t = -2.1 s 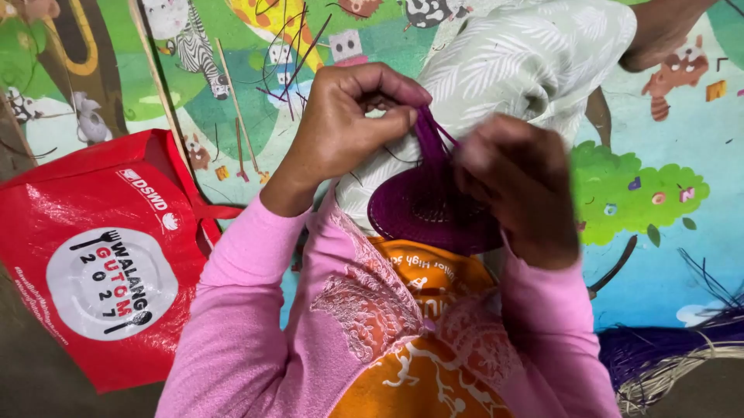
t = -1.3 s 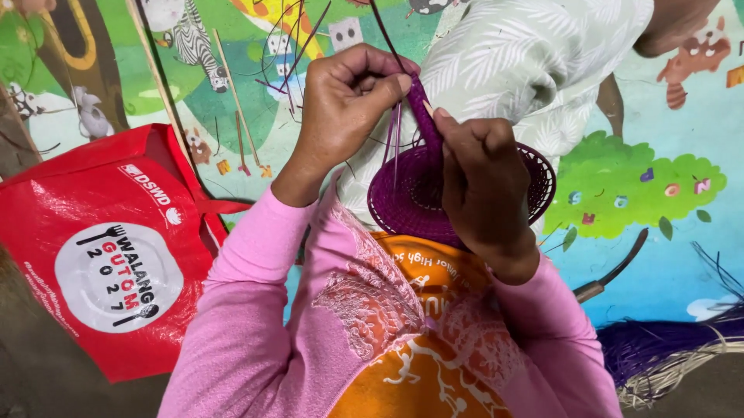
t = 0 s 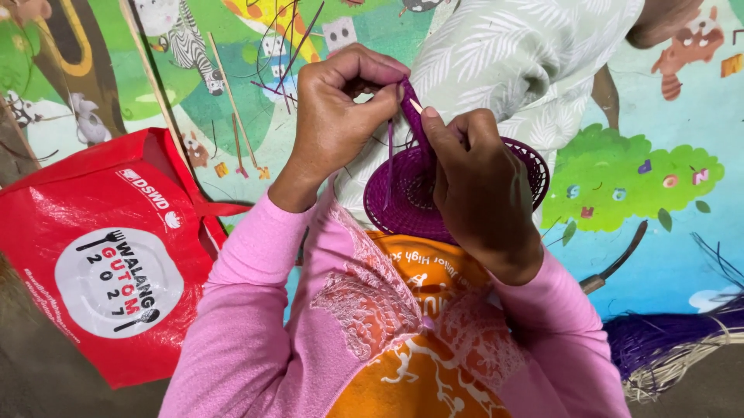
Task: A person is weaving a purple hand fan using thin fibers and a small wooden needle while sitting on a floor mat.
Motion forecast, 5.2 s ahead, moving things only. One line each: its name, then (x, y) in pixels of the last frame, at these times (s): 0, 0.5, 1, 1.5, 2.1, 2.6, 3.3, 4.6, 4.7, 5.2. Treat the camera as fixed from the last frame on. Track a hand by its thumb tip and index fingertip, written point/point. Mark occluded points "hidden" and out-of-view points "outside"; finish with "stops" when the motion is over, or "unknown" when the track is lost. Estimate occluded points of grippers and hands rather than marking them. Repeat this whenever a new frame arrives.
small wooden needle: (418, 109) (415, 111) (422, 105) (418, 103) (426, 118) (434, 114) (440, 100) (432, 94) stops
left hand: (398, 86)/(400, 84) (396, 89)/(397, 84) (406, 89)/(405, 83) (400, 92)/(406, 82) (404, 88)/(407, 79) (423, 85)/(418, 83) (420, 64)/(439, 55) (420, 74)/(414, 57) (419, 75)/(412, 58) (421, 82)/(416, 64)
right hand: (443, 145)/(427, 109) (438, 131)/(423, 109) (435, 123)/(429, 102) (438, 144)/(426, 95) (436, 132)/(442, 138) (439, 123)/(445, 134) (445, 116)/(446, 107) (443, 121)/(436, 95) stops

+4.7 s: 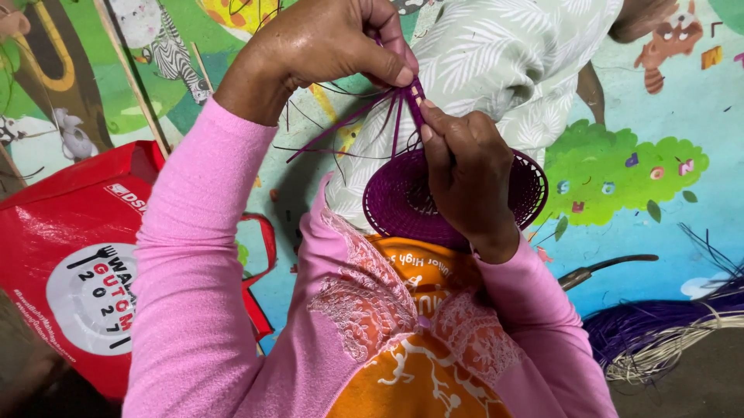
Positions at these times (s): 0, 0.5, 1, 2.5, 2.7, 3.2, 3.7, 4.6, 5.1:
small wooden needle: (420, 101) (420, 105) (422, 107) (452, 116) (467, 111) (460, 124) (473, 160) (432, 102) (420, 106)
left hand: (405, 81)/(398, 65) (408, 89)/(402, 71) (399, 71)/(396, 59) (407, 68)/(404, 58) (408, 74)/(401, 68) (414, 86)/(411, 77) (416, 93)/(416, 75) (407, 81)/(404, 84) (409, 82)/(401, 87)
right hand: (432, 128)/(423, 102) (431, 132)/(425, 107) (433, 132)/(427, 108) (452, 139)/(464, 99) (466, 129)/(461, 129) (426, 124)/(436, 135) (449, 156)/(465, 178) (451, 126)/(443, 104) (451, 133)/(431, 109)

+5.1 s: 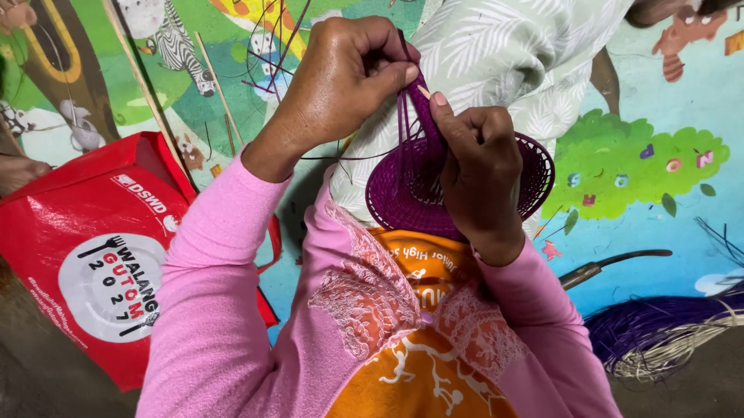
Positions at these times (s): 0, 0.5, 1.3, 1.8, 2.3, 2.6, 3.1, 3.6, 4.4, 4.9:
small wooden needle: (427, 94) (428, 92) (423, 96) (423, 96) (423, 100) (451, 110) (495, 90) (490, 88) stops
left hand: (415, 69)/(407, 74) (417, 71)/(409, 73) (413, 92)/(407, 75) (382, 66)/(379, 69) (390, 77)/(387, 76) (392, 78)/(394, 78) (397, 71)/(397, 70) (401, 74)/(396, 80) (397, 67)/(395, 66) (422, 85)/(411, 67)
right hand: (458, 122)/(438, 97) (455, 114)/(436, 95) (442, 113)/(430, 97) (448, 117)/(432, 97) (447, 120)/(431, 103) (458, 122)/(457, 105) (491, 107)/(490, 94) (489, 106)/(484, 97) stops

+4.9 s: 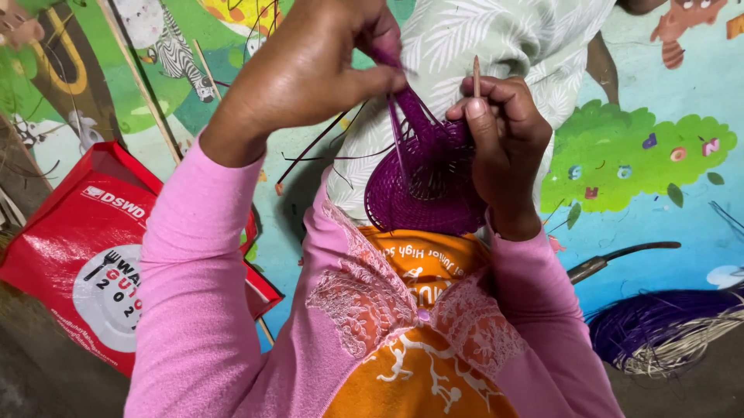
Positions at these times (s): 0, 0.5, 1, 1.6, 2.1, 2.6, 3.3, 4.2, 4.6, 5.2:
small wooden needle: (475, 79) (473, 80) (454, 85) (428, 93) (427, 91) (427, 90) (429, 89) (430, 89) (433, 88) (445, 103)
left hand: (405, 82)/(393, 65) (404, 86)/(406, 84) (399, 84)/(390, 74) (383, 74)/(376, 77) (381, 72)/(378, 79) (389, 80)/(380, 80) (384, 73)/(378, 77) (384, 73)/(381, 77) (397, 82)/(383, 69) (400, 77)/(394, 80)
right hand: (475, 100)/(468, 91) (473, 98)/(467, 92) (462, 102)/(455, 91) (444, 110)/(431, 96) (442, 108)/(430, 92) (442, 108)/(430, 92) (443, 108)/(431, 92) (443, 107)/(433, 94) (447, 106)/(436, 92) (415, 95)/(443, 124)

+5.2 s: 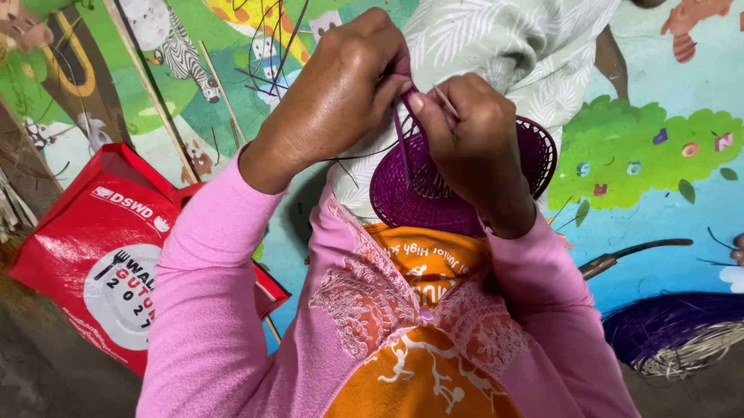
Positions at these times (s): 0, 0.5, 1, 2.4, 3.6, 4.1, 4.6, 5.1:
small wooden needle: (446, 101) hidden hidden (697, 105) (412, 89) (409, 92) (407, 94) (403, 100)
left hand: (402, 76)/(395, 79) (405, 86)/(398, 81) (383, 87)/(416, 84) (405, 74)/(403, 61) (395, 73)/(405, 55) (392, 74)/(401, 66) (391, 77)/(386, 78) (388, 77)/(390, 76)
right hand: (417, 94)/(445, 123) (454, 143)/(465, 161) (410, 140)/(411, 149) (648, 106)/(573, 102) (434, 117)/(422, 88) (429, 108)/(416, 94) (424, 108)/(416, 97) (431, 126)/(413, 100)

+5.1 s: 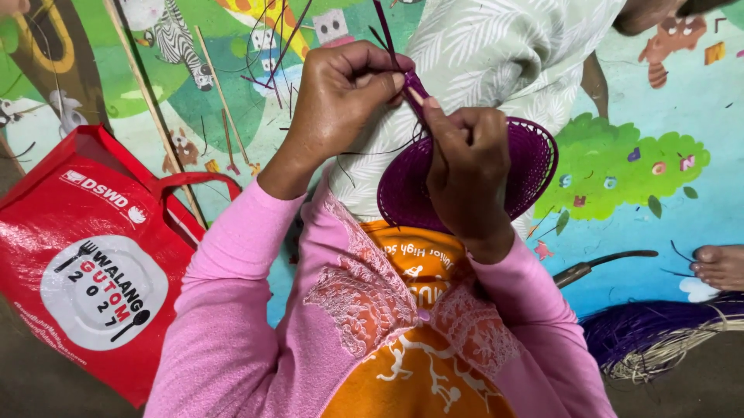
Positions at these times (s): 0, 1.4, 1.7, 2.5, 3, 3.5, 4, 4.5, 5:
left hand: (403, 76)/(406, 74) (408, 82)/(406, 82) (409, 81)/(410, 78) (412, 81)/(412, 74) (400, 83)/(418, 75) (420, 120)/(432, 107) (394, 77)/(392, 76) (387, 74)/(385, 78) (387, 80)/(386, 82)
right hand: (443, 126)/(428, 99) (438, 109)/(428, 98) (438, 110)/(428, 97) (438, 111)/(433, 99) (439, 111)/(436, 94) (440, 117)/(432, 105) (439, 121)/(430, 98) stops

